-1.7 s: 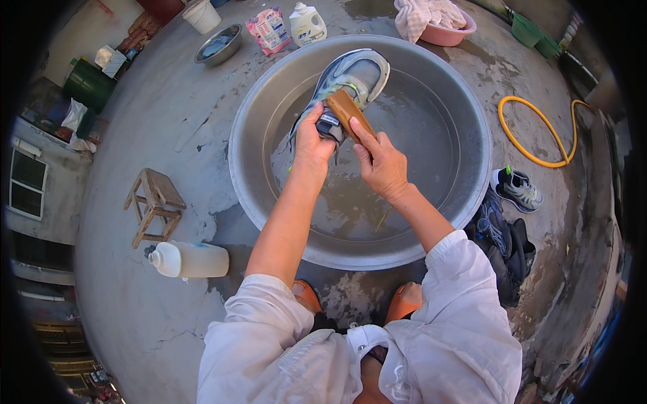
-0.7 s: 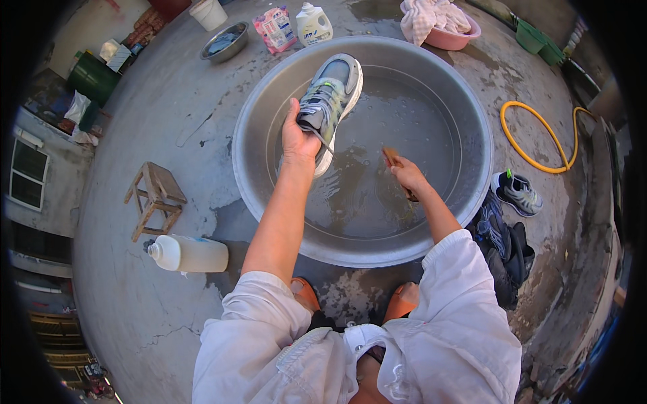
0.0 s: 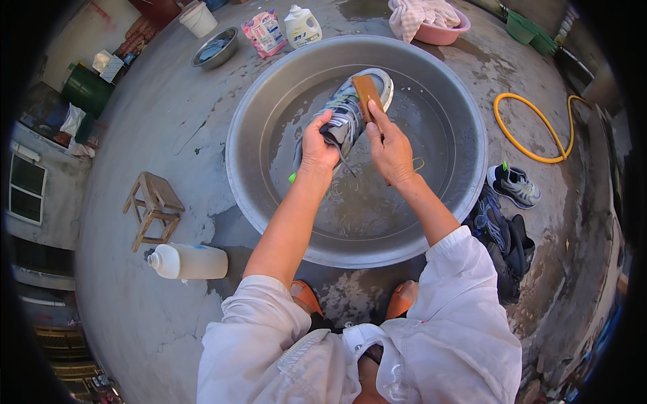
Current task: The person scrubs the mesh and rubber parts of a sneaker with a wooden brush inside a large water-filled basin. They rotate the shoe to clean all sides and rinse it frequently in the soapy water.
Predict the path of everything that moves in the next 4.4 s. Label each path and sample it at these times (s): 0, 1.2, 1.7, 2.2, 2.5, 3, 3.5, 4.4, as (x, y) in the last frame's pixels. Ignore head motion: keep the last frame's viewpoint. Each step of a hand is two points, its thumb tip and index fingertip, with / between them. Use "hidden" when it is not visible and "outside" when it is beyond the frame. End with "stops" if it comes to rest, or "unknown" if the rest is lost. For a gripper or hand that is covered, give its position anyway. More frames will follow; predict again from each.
gray and blue sneaker: (342, 113) (321, 96) (287, 130) (303, 125) (293, 122) (322, 128) (334, 131) (329, 126)
wooden scrub brush: (374, 116) (390, 113) (378, 168) (371, 146) (336, 127) (358, 121) (363, 117) (398, 111)
left hand: (327, 111)/(333, 108) (289, 101)/(311, 95) (251, 127)/(268, 125) (274, 119)/(288, 121) (276, 118)/(291, 117) (303, 125)/(320, 123) (316, 126)/(334, 122) (289, 127)/(312, 123)
right hand: (371, 127)/(372, 104) (388, 104)/(403, 99) (368, 176)/(383, 159) (367, 141)/(375, 136) (338, 136)/(338, 120) (349, 126)/(351, 112) (357, 121)/(359, 106) (385, 108)/(406, 99)

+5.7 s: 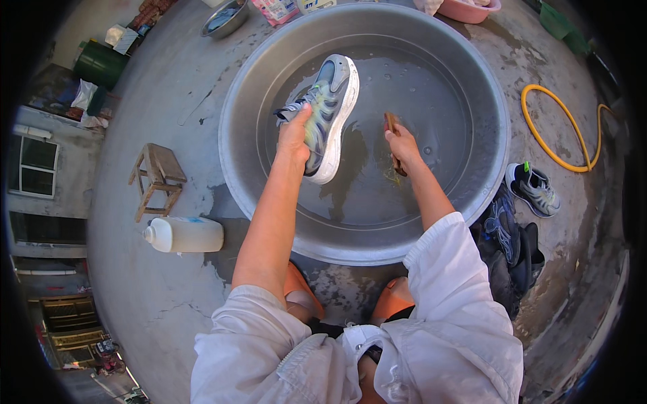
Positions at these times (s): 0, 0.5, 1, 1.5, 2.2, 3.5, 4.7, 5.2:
gray and blue sneaker: (327, 114) (350, 128) (332, 129) (328, 119) (330, 111) (320, 101) (330, 114) (339, 112)
wooden scrub brush: (394, 143) (396, 93) (377, 99) (367, 108) (391, 152) (323, 137) (346, 106) (376, 96)
left hand: (308, 105)/(312, 106) (343, 113)/(339, 108) (327, 113)/(329, 108) (319, 106)/(324, 102) (284, 89)/(322, 89) (280, 97)/(311, 92) (335, 111)/(332, 109) (348, 114)/(347, 114)
right hand: (387, 132)/(391, 128) (386, 88)/(392, 76) (372, 96)/(378, 81) (366, 103)/(373, 87) (381, 144)/(387, 135) (324, 145)/(325, 122) (345, 117)/(352, 97) (367, 102)/(374, 84)

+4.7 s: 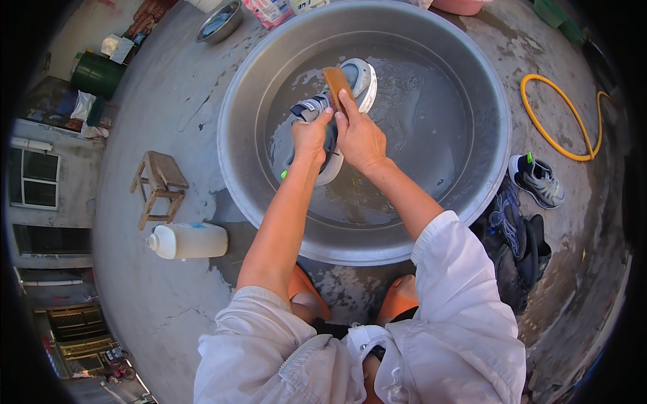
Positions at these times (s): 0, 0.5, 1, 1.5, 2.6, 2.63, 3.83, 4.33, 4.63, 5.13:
gray and blue sneaker: (328, 113) (337, 111) (358, 103) (369, 103) (369, 75) (366, 73) (417, 66) (410, 73) (420, 81) (419, 80)
wooden scrub brush: (344, 104) (373, 93) (410, 99) (417, 82) (459, 60) (471, 70) (474, 113) (474, 102) stops
left hand: (332, 110)/(329, 108) (346, 113)/(345, 113) (349, 101)/(353, 97) (339, 101)/(360, 103) (320, 46)/(313, 45) (314, 47)/(309, 46) (336, 59)/(341, 50) (333, 76)/(344, 70) (346, 80)/(357, 76) (348, 79)/(354, 74)
right hand: (343, 115)/(349, 95) (365, 99)/(371, 81) (389, 79)/(418, 83) (379, 80)/(438, 70) (420, 59)/(462, 49) (439, 63)/(472, 62) (445, 89)/(455, 75) (438, 86)/(442, 69) (442, 91)/(446, 78) (446, 88)/(448, 77)

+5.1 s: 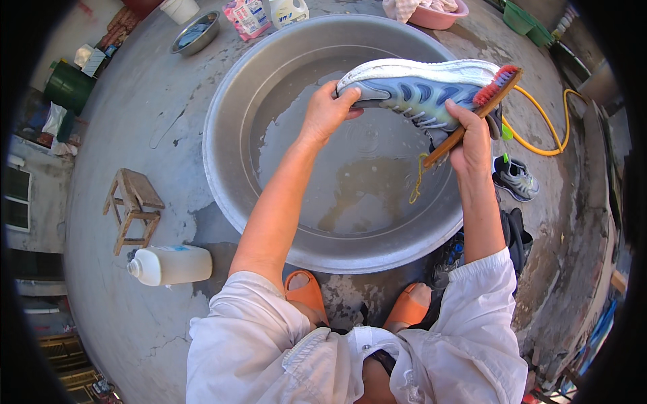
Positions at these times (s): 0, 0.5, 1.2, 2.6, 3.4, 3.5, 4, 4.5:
gray and blue sneaker: (423, 94) (421, 88) (418, 84) (416, 92) (422, 89) (421, 89) (423, 88) (420, 49)
wooden scrub brush: (473, 117) (471, 117) (467, 120) (461, 122) (468, 115) (468, 114) (474, 112) (476, 71)
left hand: (355, 91)/(356, 86) (348, 84)/(353, 78) (340, 80)/(331, 60) (337, 83)/(343, 79) (341, 91)/(351, 91) (340, 92)/(351, 90) (344, 93)/(354, 93) (328, 64)/(335, 63)
right hand: (450, 102)/(449, 92) (449, 100)/(449, 89) (444, 99)/(445, 90) (438, 105)/(438, 96) (442, 101)/(444, 89) (442, 100)/(444, 89) (450, 97)/(446, 86) (452, 53)/(445, 43)

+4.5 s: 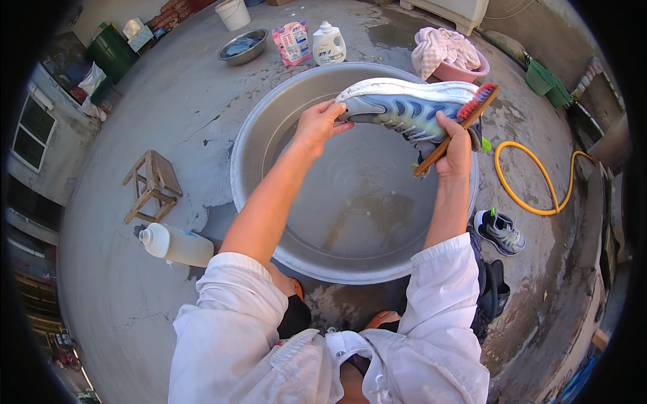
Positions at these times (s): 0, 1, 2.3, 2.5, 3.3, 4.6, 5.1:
gray and blue sneaker: (414, 109) (399, 132) (385, 128) (381, 134) (371, 125) (365, 121) (385, 122)
wooden scrub brush: (457, 130) (440, 148) (424, 156) (419, 159) (409, 161) (407, 154) (426, 147)
left hand: (342, 112)/(348, 112) (331, 134)/(334, 131) (318, 126)/(310, 113) (312, 124)/(308, 117) (329, 119)/(308, 103) (320, 127)/(323, 110) (315, 124)/(324, 117)
right hand: (438, 115)/(437, 106) (422, 137)/(420, 124) (410, 140)/(407, 130) (404, 143)/(401, 133) (400, 143)/(393, 135) (397, 140)/(394, 125) (412, 135)/(413, 123)

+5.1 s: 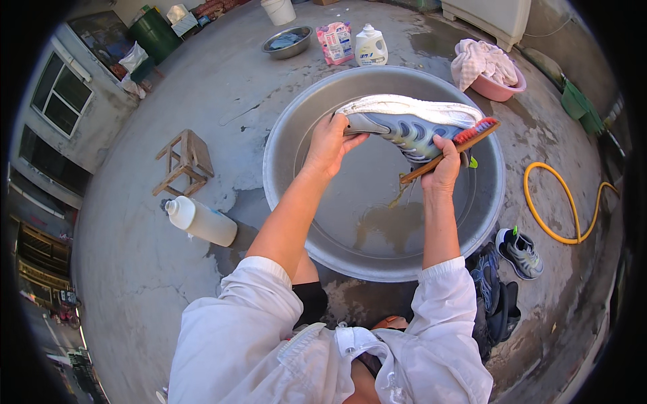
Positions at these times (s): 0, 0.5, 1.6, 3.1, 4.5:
gray and blue sneaker: (412, 123) (424, 126) (433, 127) (431, 127) (428, 128)
wooden scrub brush: (451, 151) (468, 146) stops
left hand: (346, 118)/(356, 113) (361, 127)/(359, 128) (365, 137)/(365, 135) (363, 134)/(360, 136) (367, 139)/(362, 138)
right hand: (438, 138)/(440, 127) (454, 133)/(456, 125) (459, 133)/(462, 124) (455, 133)/(457, 126) (452, 134)/(455, 129)

